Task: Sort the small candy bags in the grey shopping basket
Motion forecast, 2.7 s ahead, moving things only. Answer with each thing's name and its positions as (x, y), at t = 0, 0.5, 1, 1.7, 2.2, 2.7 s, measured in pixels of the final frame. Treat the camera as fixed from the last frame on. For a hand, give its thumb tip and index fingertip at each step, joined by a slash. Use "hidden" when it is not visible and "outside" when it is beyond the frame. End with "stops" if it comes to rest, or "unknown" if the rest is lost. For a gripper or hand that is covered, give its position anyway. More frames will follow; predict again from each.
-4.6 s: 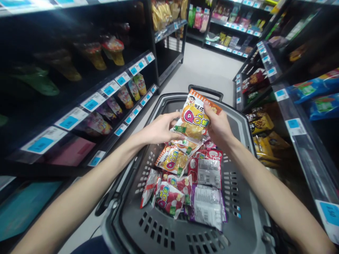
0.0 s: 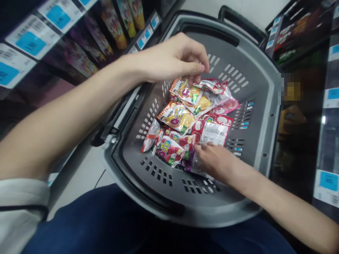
purple grape QQ candy bag: (198, 162) (193, 159) (224, 103) (205, 81) (217, 84) (222, 95)
left hand: (210, 72)/(208, 75) (201, 80)/(203, 83) (211, 84)/(205, 90) (213, 35)/(194, 58) (198, 72)/(199, 71) (212, 59)/(186, 80)
right hand: (205, 160)/(196, 147) (203, 161)/(193, 147) (237, 99)/(206, 102) (208, 112)/(209, 126) (230, 112)/(227, 113) (231, 127)/(228, 137)

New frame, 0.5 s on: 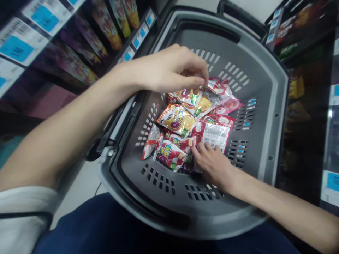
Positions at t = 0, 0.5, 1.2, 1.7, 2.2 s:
purple grape QQ candy bag: (195, 163) (231, 105) (200, 78) (218, 82) hidden
left hand: (202, 83)/(204, 86) (215, 91)/(207, 95) (215, 37)/(195, 61) (199, 77)/(200, 75) (217, 65)/(187, 87)
right hand: (205, 166)/(194, 151) (242, 105)/(208, 107) (211, 119)/(212, 132) (234, 118)/(232, 120) (237, 136)/(234, 148)

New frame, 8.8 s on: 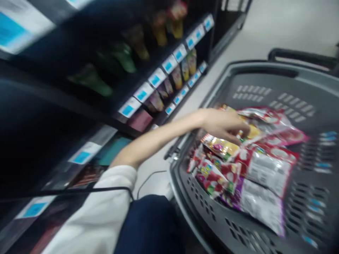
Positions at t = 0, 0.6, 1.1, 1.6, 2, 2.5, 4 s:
red and white lychee QQ candy bag: (229, 174) (229, 174) (231, 177) (254, 110) (253, 105) (266, 106) (189, 33)
left hand: (239, 144)/(241, 143) (244, 138)/(244, 134) (251, 127)/(247, 130) (253, 83)/(245, 82) (256, 75)/(241, 78) (251, 97)/(241, 97) outside

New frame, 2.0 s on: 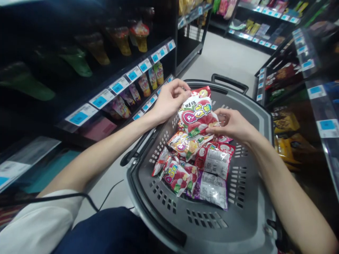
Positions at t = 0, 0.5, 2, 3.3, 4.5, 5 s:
red and white lychee QQ candy bag: (198, 113) (203, 112) (134, 58) hidden hidden hidden
left hand: (195, 92)/(189, 93) (196, 107)/(190, 107) outside/(94, 22) unknown
right hand: (203, 134)/(211, 123) (210, 124)/(209, 136) (188, 138)/(184, 137) (175, 169)/(173, 163) (172, 171)/(171, 169) (172, 173)/(172, 175)

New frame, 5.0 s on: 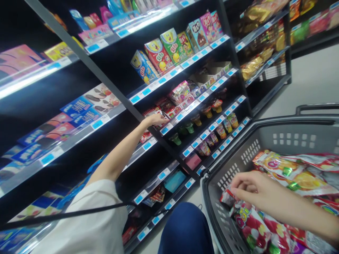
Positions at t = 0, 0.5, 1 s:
left hand: (169, 120)/(162, 124) (168, 118)/(163, 122) (163, 116)/(160, 113)

